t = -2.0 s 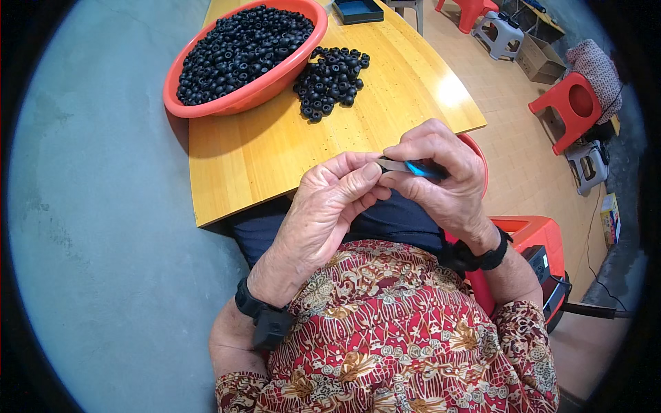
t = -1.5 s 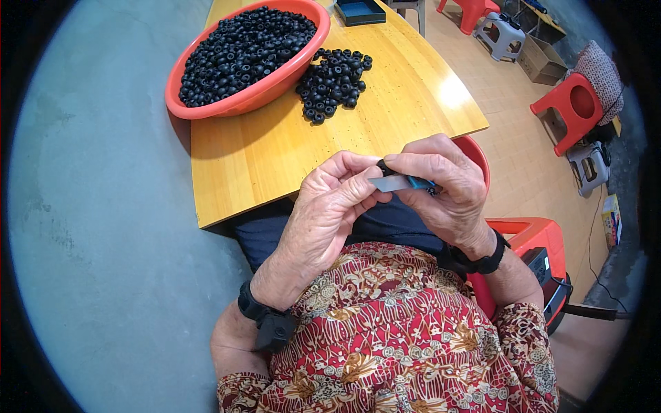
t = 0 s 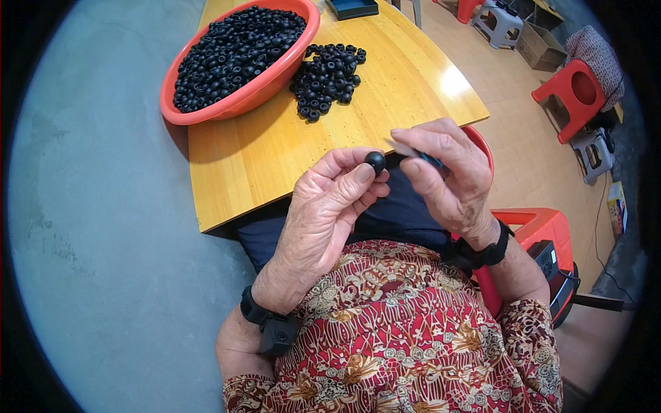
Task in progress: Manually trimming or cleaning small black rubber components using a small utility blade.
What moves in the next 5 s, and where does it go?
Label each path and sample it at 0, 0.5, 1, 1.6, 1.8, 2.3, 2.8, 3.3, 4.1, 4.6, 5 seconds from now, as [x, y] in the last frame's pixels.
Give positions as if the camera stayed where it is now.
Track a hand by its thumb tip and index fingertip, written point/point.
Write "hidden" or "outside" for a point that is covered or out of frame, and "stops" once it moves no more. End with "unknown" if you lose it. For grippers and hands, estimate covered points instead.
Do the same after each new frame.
blue-handled utility knife: [421, 156] [408, 178] [401, 180] [398, 165] [395, 165] [394, 166] [391, 173] [408, 168] [401, 188] [401, 181] [389, 167]
left hand: [359, 169]/[372, 156] [361, 171]/[369, 150] [354, 169]/[362, 151] [351, 162]/[359, 152] [351, 166]/[359, 155] [356, 169]/[367, 156] [354, 171]/[366, 161] [355, 167]/[364, 160] [358, 166]/[362, 159] [360, 168]/[365, 156] [353, 166]/[354, 158]
right hand: [401, 167]/[402, 135] [392, 186]/[386, 154] [388, 188]/[382, 156] [393, 172]/[392, 146] [394, 174]/[390, 145] [399, 172]/[391, 143] [400, 176]/[387, 148] [393, 176]/[387, 145] [391, 188]/[389, 169] [387, 185]/[390, 165] [386, 175]/[387, 151]

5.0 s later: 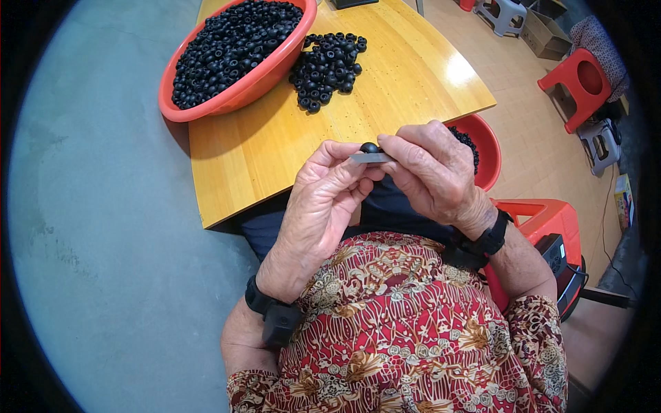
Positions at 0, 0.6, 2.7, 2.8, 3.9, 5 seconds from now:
blue-handled utility knife: [393, 158] [392, 158] [390, 154] [390, 154] [400, 124] [393, 182]
small black rubber component: [370, 151] [371, 155] [366, 150] [366, 150] [380, 177] [365, 156]
left hand: [354, 157]/[355, 149] [354, 162]/[353, 159] [351, 159]/[352, 143] [351, 158]/[352, 144] [364, 174]/[365, 163] [352, 157]/[356, 150]
right hand: [389, 166]/[390, 141] [400, 164]/[389, 137] [392, 160]/[397, 147] [391, 160]/[396, 147] [403, 137]/[405, 127] [387, 177]/[381, 154]

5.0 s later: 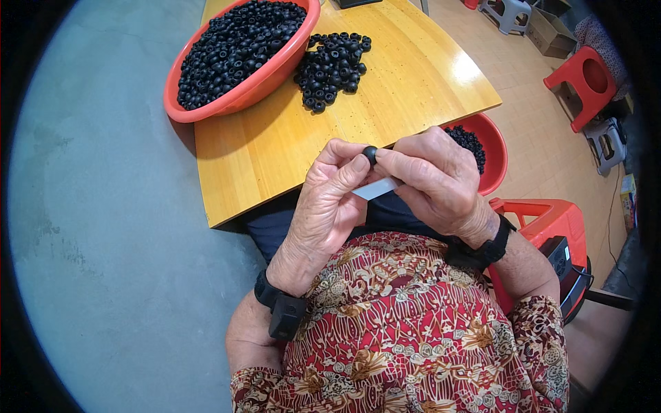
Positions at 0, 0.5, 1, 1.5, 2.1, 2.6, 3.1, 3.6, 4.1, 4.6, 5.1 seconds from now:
blue-handled utility knife: [398, 182] [399, 173] [414, 153] [409, 159] [407, 151] [413, 160] [405, 164] [409, 166] [407, 149] [407, 158] [415, 147]
small black rubber component: [370, 156] [373, 156] [376, 152] [377, 152] [382, 157] [376, 151] [373, 150] [374, 151] [381, 153] [386, 166] [397, 178]
left hand: [356, 157]/[360, 150] [361, 162]/[360, 148] [367, 161]/[358, 143] [366, 159]/[368, 145] [363, 156]/[366, 140] [360, 154]/[362, 136] [359, 158]/[360, 134] [359, 154]/[357, 131] [364, 154]/[357, 125] [372, 161]/[364, 131] [382, 169]/[378, 138]
right hand: [391, 177]/[385, 154] [390, 173]/[385, 147] [391, 162]/[392, 135] [388, 166]/[382, 138] [388, 171]/[384, 146] [389, 166]/[391, 148] [390, 168]/[387, 145] [394, 168]/[385, 146] [387, 169]/[383, 143] [389, 183]/[383, 160] [392, 163]/[389, 163]

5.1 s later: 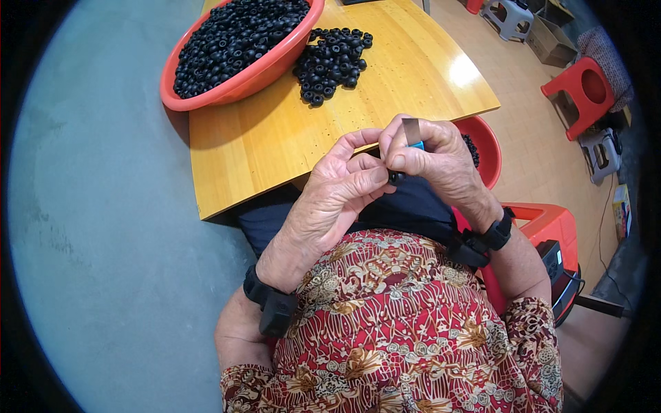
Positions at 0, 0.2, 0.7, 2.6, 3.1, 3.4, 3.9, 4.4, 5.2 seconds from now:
blue-handled utility knife: [415, 145] [413, 142] [473, 80] [343, 55] [325, 66] [346, 61] [376, 67] [360, 91] [359, 102]
small black rubber component: [396, 176] [390, 167] [449, 76] hidden hidden hidden hidden hidden hidden
small black rubber component: hidden hidden hidden [328, 122] [341, 112] [349, 106] [361, 97] [349, 97] [348, 107]
left hand: [381, 166]/[377, 134] [372, 158]/[372, 131] [350, 126]/[348, 113] [323, 121]/[324, 112] [303, 106]/[313, 96] [320, 92]/[337, 85] [366, 99]/[362, 82] [356, 103]/[351, 89] [351, 112]/[350, 100]
right hand: [392, 160]/[388, 160] [391, 161]/[387, 156] [453, 85]/[452, 75] [349, 62]/[350, 61] [333, 80]/[328, 91] [351, 72]/[342, 79] [371, 69]/[358, 84] [476, 190]/[469, 178] [531, 277]/[532, 247]

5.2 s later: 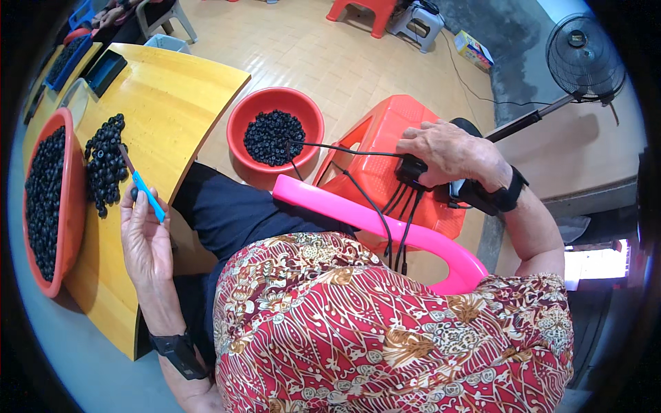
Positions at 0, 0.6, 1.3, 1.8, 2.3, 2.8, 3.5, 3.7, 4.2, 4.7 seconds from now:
blue-handled utility knife: [139, 182] [149, 180] [151, 182] [189, 166] [202, 173] [201, 175] [196, 177] [190, 179] [141, 180] [113, 205]
small black rubber component: [135, 194] [143, 189] [145, 193] [179, 176] [193, 183] [191, 184] [187, 186] [182, 189] [135, 197] [114, 222]
left hand: [138, 197]/[134, 186] [145, 192]/[143, 183] [147, 197]/[145, 184] [182, 182]/[178, 165] [198, 186]/[192, 172] [196, 187]/[192, 173] [192, 189]/[187, 176] [186, 193]/[180, 180] [141, 197]/[133, 184] [119, 221]/[111, 213]
right hand: [430, 180]/[407, 153] [425, 189]/[408, 154] [471, 138]/[475, 130] [512, 131]/[511, 145] [469, 163]/[450, 165] [470, 160]/[456, 166] [470, 81]/[465, 59] [399, 41]/[391, 17] [129, 156]/[143, 139] [110, 203]/[118, 203]

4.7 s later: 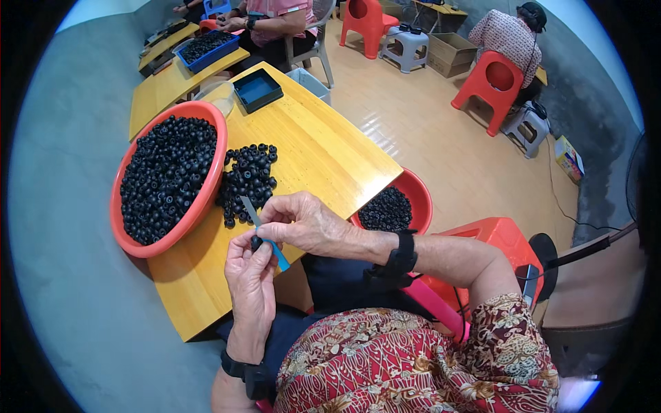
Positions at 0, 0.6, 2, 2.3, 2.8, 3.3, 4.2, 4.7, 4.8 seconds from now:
blue-handled utility knife: [261, 231] [282, 203] [289, 253] [291, 256] [294, 254] [277, 260] [276, 225] [290, 255] [289, 260]
small black rubber component: [256, 244] [251, 234] [264, 265] [264, 264] [263, 261] [261, 262] [248, 266] [258, 262] [261, 262]
left hand: [264, 247]/[254, 234] [251, 234]/[256, 221] [259, 271]/[262, 253] [256, 269]/[261, 256] [255, 269]/[256, 255] [250, 271]/[254, 261] [245, 274]/[245, 267] [249, 269]/[250, 262] [252, 271]/[252, 264]
right hand: [263, 231]/[265, 231] [280, 198]/[286, 200] [280, 265]/[265, 252] [278, 266]/[273, 257] [283, 263]/[278, 254] [291, 261]/[272, 253] [290, 231]/[275, 222] [279, 263]/[267, 246] [278, 268]/[264, 253]

